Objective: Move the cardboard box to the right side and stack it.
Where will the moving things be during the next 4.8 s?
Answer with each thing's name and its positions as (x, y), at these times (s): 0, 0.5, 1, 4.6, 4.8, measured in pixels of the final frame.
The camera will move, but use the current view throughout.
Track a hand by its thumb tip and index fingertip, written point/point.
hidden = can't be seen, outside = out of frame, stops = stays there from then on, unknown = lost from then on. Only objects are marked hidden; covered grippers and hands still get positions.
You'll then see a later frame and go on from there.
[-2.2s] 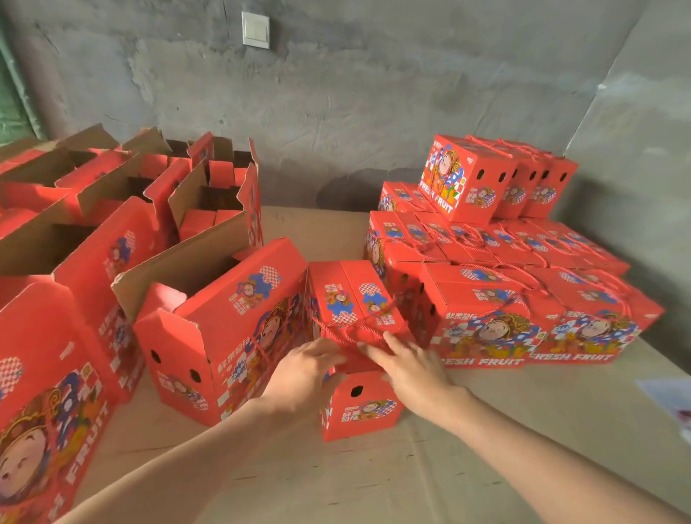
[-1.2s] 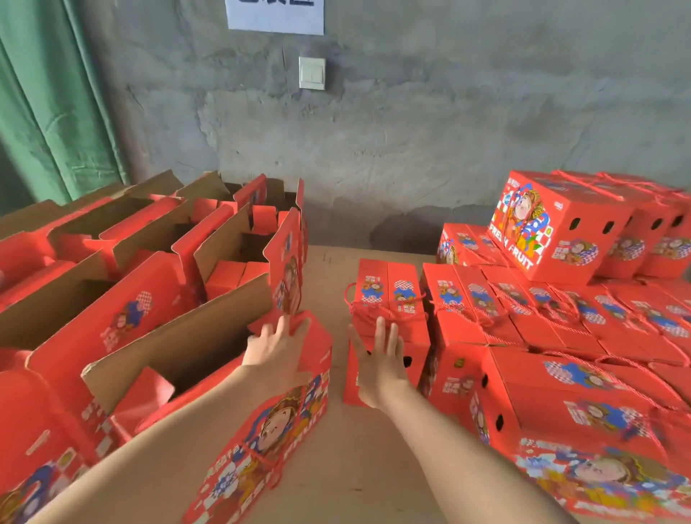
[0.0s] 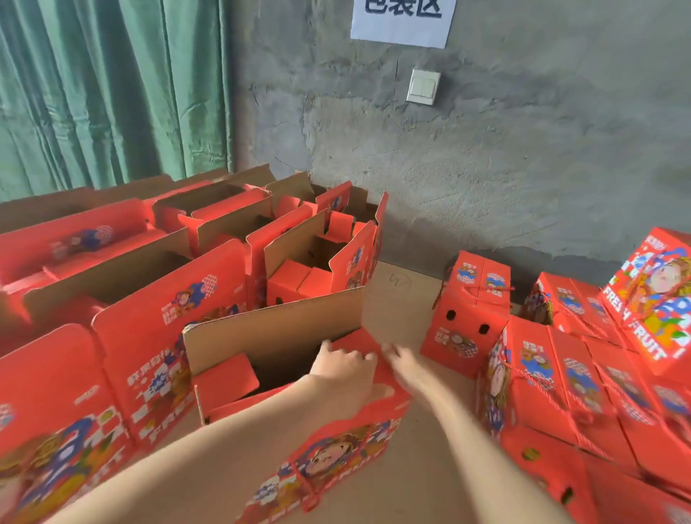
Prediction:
red fruit gift box with rope handles: (302, 405) (304, 465) (271, 509) outside outside
left hand: (388, 381)/(365, 354) (189, 393)/(184, 371) (183, 398)/(218, 421) outside outside
right hand: (381, 341)/(378, 344) (443, 448)/(439, 449) (439, 503)/(438, 515) outside outside

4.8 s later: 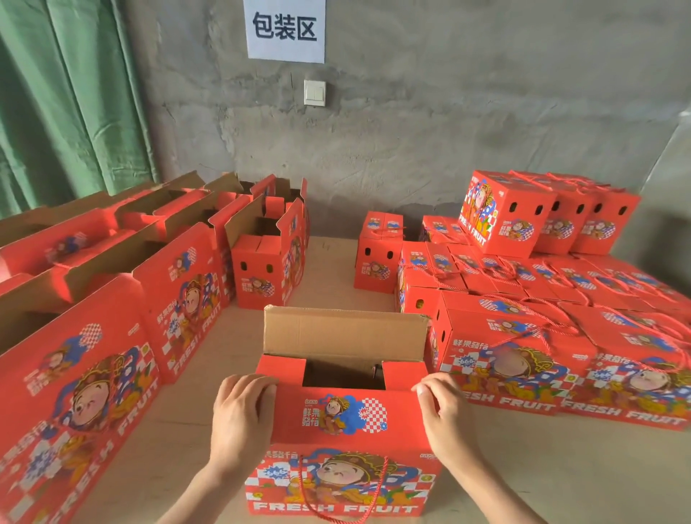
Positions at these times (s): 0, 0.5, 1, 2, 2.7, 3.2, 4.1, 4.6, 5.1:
red fruit gift box with rope handles: (343, 423) (342, 424) (344, 424) (342, 437) (343, 438) (345, 436) (347, 420) (367, 414) (365, 416)
left hand: (267, 387)/(274, 393) (268, 382)/(274, 391) (254, 381)/(257, 364) (318, 387)/(310, 343) (315, 380)/(306, 344) (335, 392)/(345, 362) (338, 397)/(317, 367) (356, 390)/(344, 357) (303, 436)/(322, 447)
right hand: (423, 389)/(415, 395) (417, 386)/(422, 392) (410, 388)/(428, 345) (409, 406)/(401, 362) (403, 388)/(384, 365) (381, 398)/(363, 374) (414, 380)/(403, 375) (381, 407)/(367, 377) (413, 392)/(400, 405)

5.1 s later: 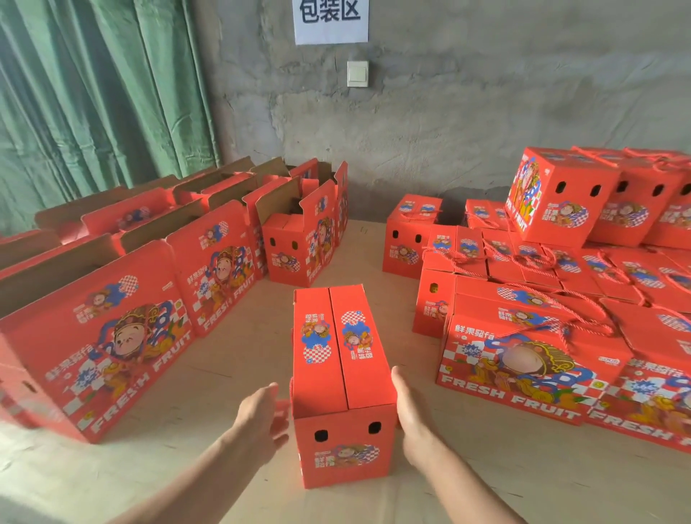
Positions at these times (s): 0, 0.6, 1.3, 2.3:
red fruit gift box with rope handles: (342, 384) (332, 384) (323, 333) (333, 341)
left hand: (278, 390)/(292, 403) (315, 257)/(315, 282) (301, 291)/(309, 278) (308, 336)/(308, 330)
right hand: (390, 367)/(382, 381) (341, 279)/(333, 275) (324, 184)/(310, 188) (318, 372)/(331, 316)

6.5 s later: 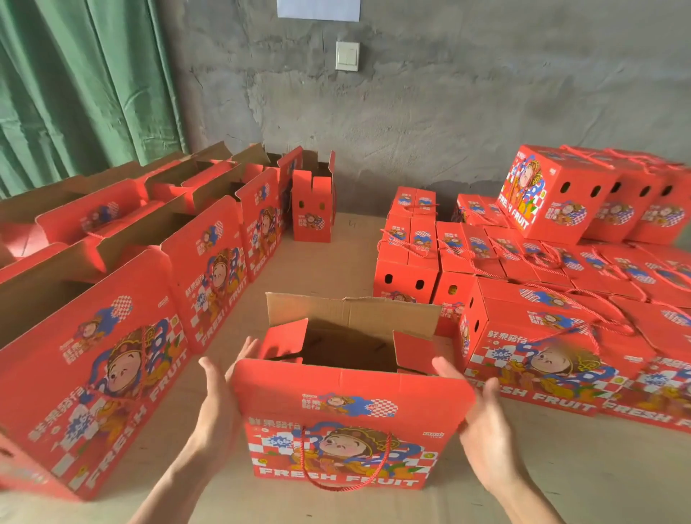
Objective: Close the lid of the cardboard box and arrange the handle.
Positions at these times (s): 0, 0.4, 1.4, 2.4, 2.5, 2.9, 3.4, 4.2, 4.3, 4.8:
left hand: (210, 350)/(266, 336) (261, 350)/(261, 337) (267, 360)/(272, 354) (274, 353)/(273, 354) (275, 353)/(268, 347) (272, 357)/(264, 295) (312, 371)/(299, 336) (352, 369)/(344, 320) (349, 367)/(344, 320) (349, 362)/(343, 319)
right hand: (485, 371)/(432, 358) (446, 379)/(445, 348) (434, 364)/(430, 373) (429, 373)/(425, 365) (430, 372)/(420, 365) (427, 369)/(414, 342) (415, 380)/(415, 348) (376, 373)/(363, 332) stops

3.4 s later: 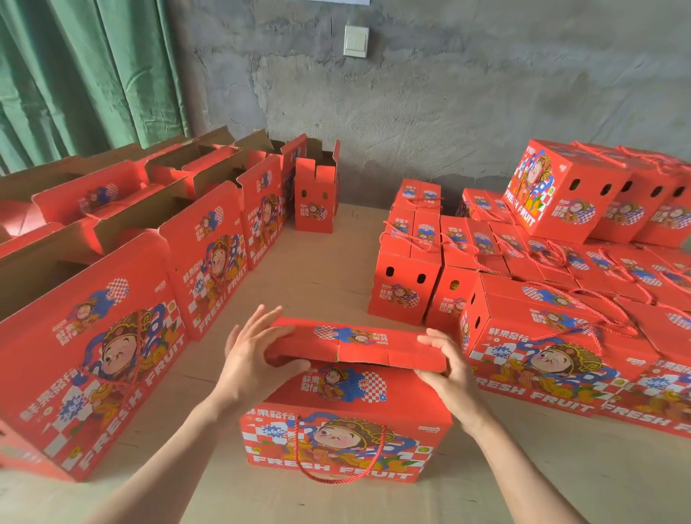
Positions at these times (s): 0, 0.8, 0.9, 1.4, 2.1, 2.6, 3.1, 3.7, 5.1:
left hand: (309, 361)/(296, 326) (349, 361)/(342, 312) (347, 359)/(342, 311) (346, 354)/(342, 310) (328, 355)/(343, 319) (313, 357)/(325, 318) (314, 360)/(322, 318) (283, 320)/(263, 326) (310, 357)/(313, 321)
right hand: (413, 375)/(414, 342) (374, 366)/(361, 325) (376, 365)/(359, 322) (375, 363)/(358, 322) (404, 361)/(383, 334) (403, 366)/(387, 331) (373, 357)/(359, 328) (377, 351)/(363, 326) (374, 363)/(357, 337)

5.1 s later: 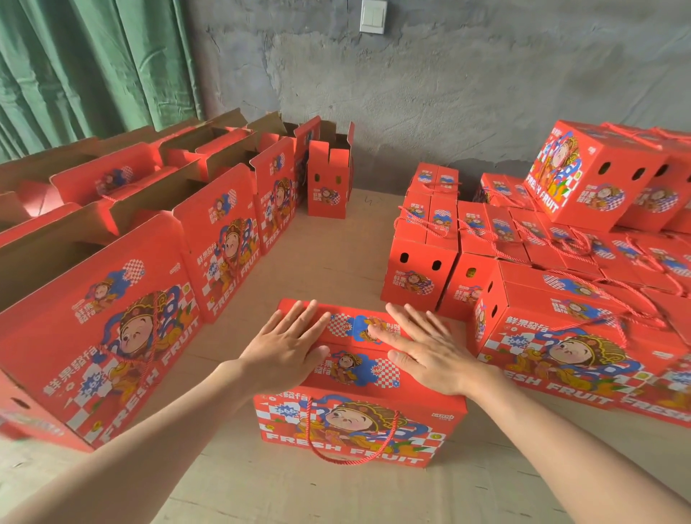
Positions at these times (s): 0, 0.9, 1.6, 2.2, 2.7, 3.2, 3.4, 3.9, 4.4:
red fruit gift box with rope handles: (358, 385) (355, 374) (375, 385) (386, 407) (390, 365) (385, 344) (378, 357) (366, 352) (452, 246)
left hand: (324, 342)/(327, 306) (344, 340)/(345, 313) (299, 368)/(313, 415) (366, 261)/(370, 273) (331, 296)/(343, 290) (339, 289)/(351, 280) (348, 317)/(355, 312) (353, 313)/(354, 291) (455, 213)/(448, 141)
right hand: (388, 349)/(371, 323) (394, 348)/(395, 319) (431, 362)/(404, 385) (370, 286)/(360, 286) (387, 199)/(390, 201) (391, 195)/(387, 198) (386, 229)/(382, 237) (375, 222)/(372, 222) (516, 26)/(512, 25)

